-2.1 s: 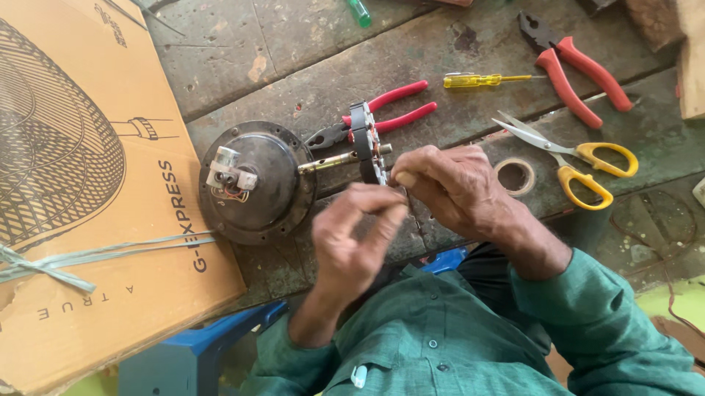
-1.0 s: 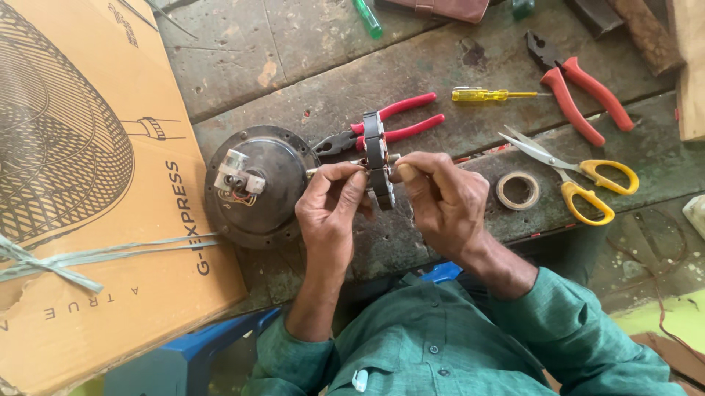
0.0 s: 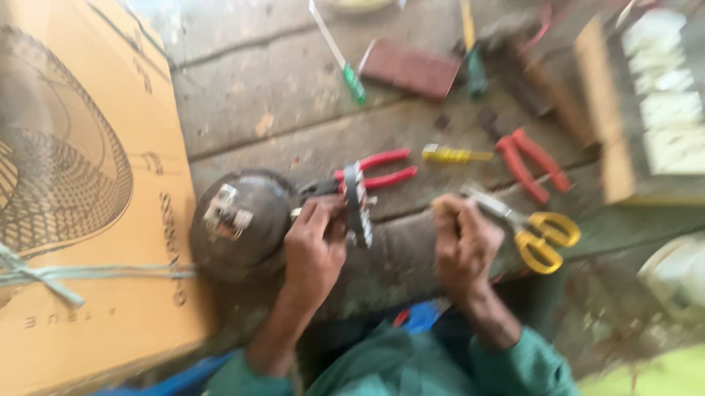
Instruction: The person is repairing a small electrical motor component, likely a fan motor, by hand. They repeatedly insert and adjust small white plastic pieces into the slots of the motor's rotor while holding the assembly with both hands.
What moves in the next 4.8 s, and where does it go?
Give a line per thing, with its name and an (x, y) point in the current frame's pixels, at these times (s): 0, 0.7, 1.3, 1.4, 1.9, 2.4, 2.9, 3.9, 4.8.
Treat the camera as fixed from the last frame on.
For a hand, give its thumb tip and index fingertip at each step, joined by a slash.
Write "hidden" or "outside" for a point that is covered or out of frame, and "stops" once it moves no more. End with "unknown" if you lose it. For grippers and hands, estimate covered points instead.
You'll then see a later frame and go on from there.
thin copper wire: hidden hidden (391, 207) (390, 209) (381, 212) (420, 221) (410, 231) (367, 225) (372, 215)
left hand: (341, 216)/(345, 201) (336, 222)/(340, 208) (336, 226)/(338, 212) (337, 231)/(338, 213) (329, 233)/(326, 215) (408, 262)/(403, 226) (407, 268)/(398, 234) (353, 237)/(351, 230) (354, 225)/(351, 220)
right hand: (441, 207)/(442, 204) (442, 200)/(443, 198) (442, 197)/(442, 195) (441, 197)/(441, 195) (436, 206)/(436, 204) (432, 217)/(432, 216) (425, 230)/(426, 229) (385, 216)/(386, 214) (390, 210)/(390, 208)

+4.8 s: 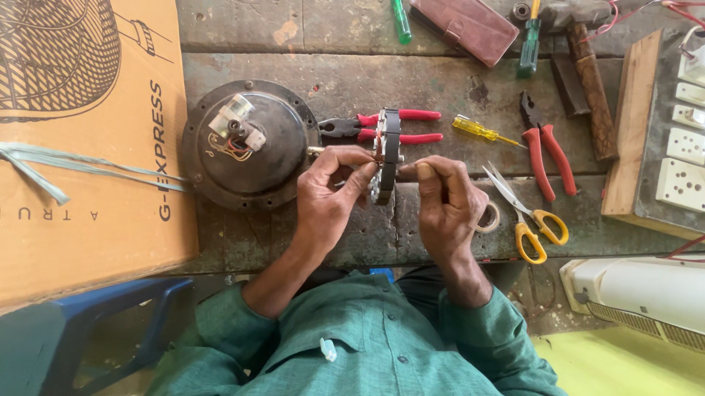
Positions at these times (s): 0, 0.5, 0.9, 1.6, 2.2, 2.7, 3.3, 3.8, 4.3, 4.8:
thin copper wire: (399, 164) (412, 166) (408, 163) (418, 162) (423, 202) (410, 228) (403, 243) (418, 235) (434, 227) (451, 219)
left hand: (373, 168)/(371, 162) (366, 168)/(370, 161) (365, 162)/(366, 152) (357, 155)/(359, 147) (351, 171)/(342, 163) (371, 204)/(350, 200) (383, 227)/(365, 231) (377, 229)/(375, 229) (388, 235)/(382, 232) (388, 230)/(378, 225)
right hand: (423, 165)/(422, 162) (443, 165)/(448, 167) (440, 163)/(444, 166) (456, 164)/(461, 164) (435, 213)/(439, 210) (425, 247)/(432, 244) (420, 257)/(427, 254) (432, 266)/(446, 260) (440, 270)/(454, 266) (472, 226)/(485, 221)

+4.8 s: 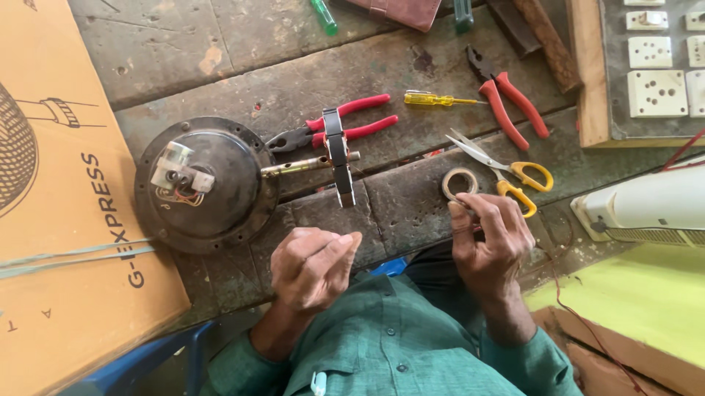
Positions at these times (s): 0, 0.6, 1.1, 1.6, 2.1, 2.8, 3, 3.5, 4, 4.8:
thin copper wire: (424, 207) (391, 214) (409, 248) (379, 200) (356, 186) (351, 170) (350, 169) (362, 166) (376, 171) (398, 165)
left hand: (363, 238)/(347, 238) (374, 221)/(390, 193) (395, 219)/(394, 197) (384, 226)/(382, 216) (334, 198)/(333, 190) (329, 180)/(330, 173) (328, 179)/(329, 171) (334, 184)/(330, 172) (332, 180)/(326, 168) (331, 170)/(321, 149)
right hand: (453, 205)/(463, 197) (404, 232)/(401, 222) (432, 258)/(426, 250) (380, 194)/(379, 181) (372, 186)/(379, 173) (375, 168)/(377, 161) (374, 167)/(376, 160) (381, 161)/(376, 157) (398, 162)/(394, 161) (434, 170)/(436, 165)

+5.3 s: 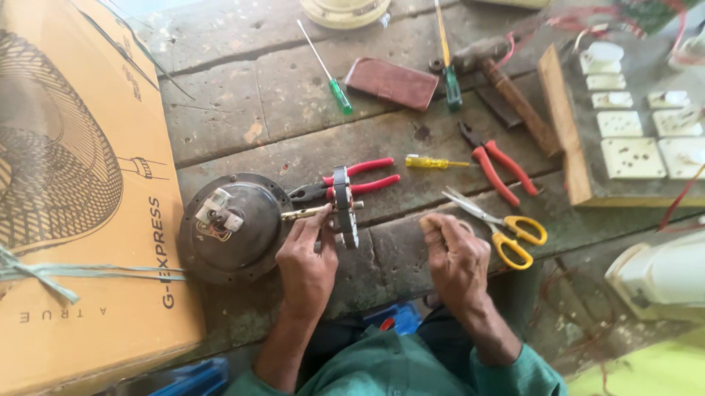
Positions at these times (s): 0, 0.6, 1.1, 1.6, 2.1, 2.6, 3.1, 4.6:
thin copper wire: (391, 217) hidden hidden (415, 242) (415, 244) (411, 246) (407, 256) (355, 215)
left hand: (327, 225)/(326, 205) (341, 220)/(336, 200) (331, 224)/(326, 199) (321, 210)/(321, 190) (321, 223)/(303, 187) (300, 252)/(281, 237) (386, 291)/(382, 258) (334, 225)/(336, 218)
right hand: (427, 226)/(428, 219) (426, 241)/(431, 236) (417, 251)/(426, 241) (417, 254)/(425, 241) (414, 259)/(424, 243) (411, 258)/(421, 243) (423, 254)/(426, 250) (370, 210)/(371, 204)

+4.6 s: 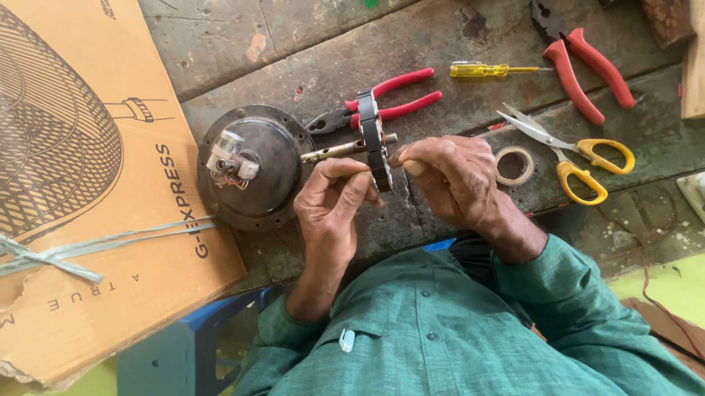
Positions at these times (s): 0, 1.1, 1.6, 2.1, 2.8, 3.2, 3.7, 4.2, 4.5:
thin copper wire: (387, 167) (401, 147) (428, 134) (436, 130) (432, 211) (396, 183) (376, 163) (372, 152) (380, 149)
left hand: (361, 180)/(363, 170) (358, 160)/(358, 151) (359, 163)/(362, 148) (352, 162)/(359, 143) (424, 208)/(423, 193) (396, 198)/(391, 187) (358, 173)/(358, 167) (349, 163)/(350, 156) (354, 159)/(352, 154)
right hand: (406, 161)/(408, 155) (421, 138)/(420, 137) (467, 117)/(473, 121) (478, 117)/(485, 124) (452, 220)/(447, 207) (402, 175)/(403, 165) (391, 159)/(396, 151) (391, 147)/(394, 140) (399, 144)/(399, 139)

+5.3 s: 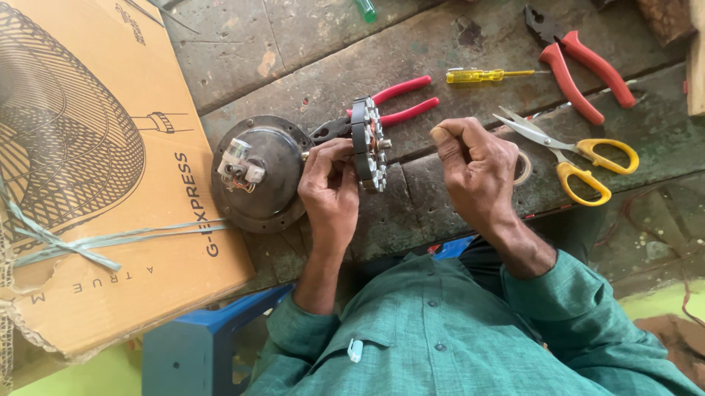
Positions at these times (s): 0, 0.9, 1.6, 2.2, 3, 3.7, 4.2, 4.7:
thin copper wire: (409, 141) (431, 175) (408, 190) (375, 173) (372, 154) (409, 143) (423, 139) (439, 151)
left hand: (351, 165)/(355, 146) (347, 160)/(342, 142) (409, 203)/(402, 191) (364, 183)/(360, 176) (354, 163)/(352, 158) (358, 156)/(355, 148) (364, 150)/(358, 142) (372, 150)/(363, 139)
right hand: (435, 129)/(441, 131) (470, 185)/(471, 175) (422, 191)/(418, 181) (391, 171)/(395, 160) (390, 151)/(395, 145) (429, 138)/(436, 136) (452, 136)/(456, 134) (474, 161)/(479, 153)

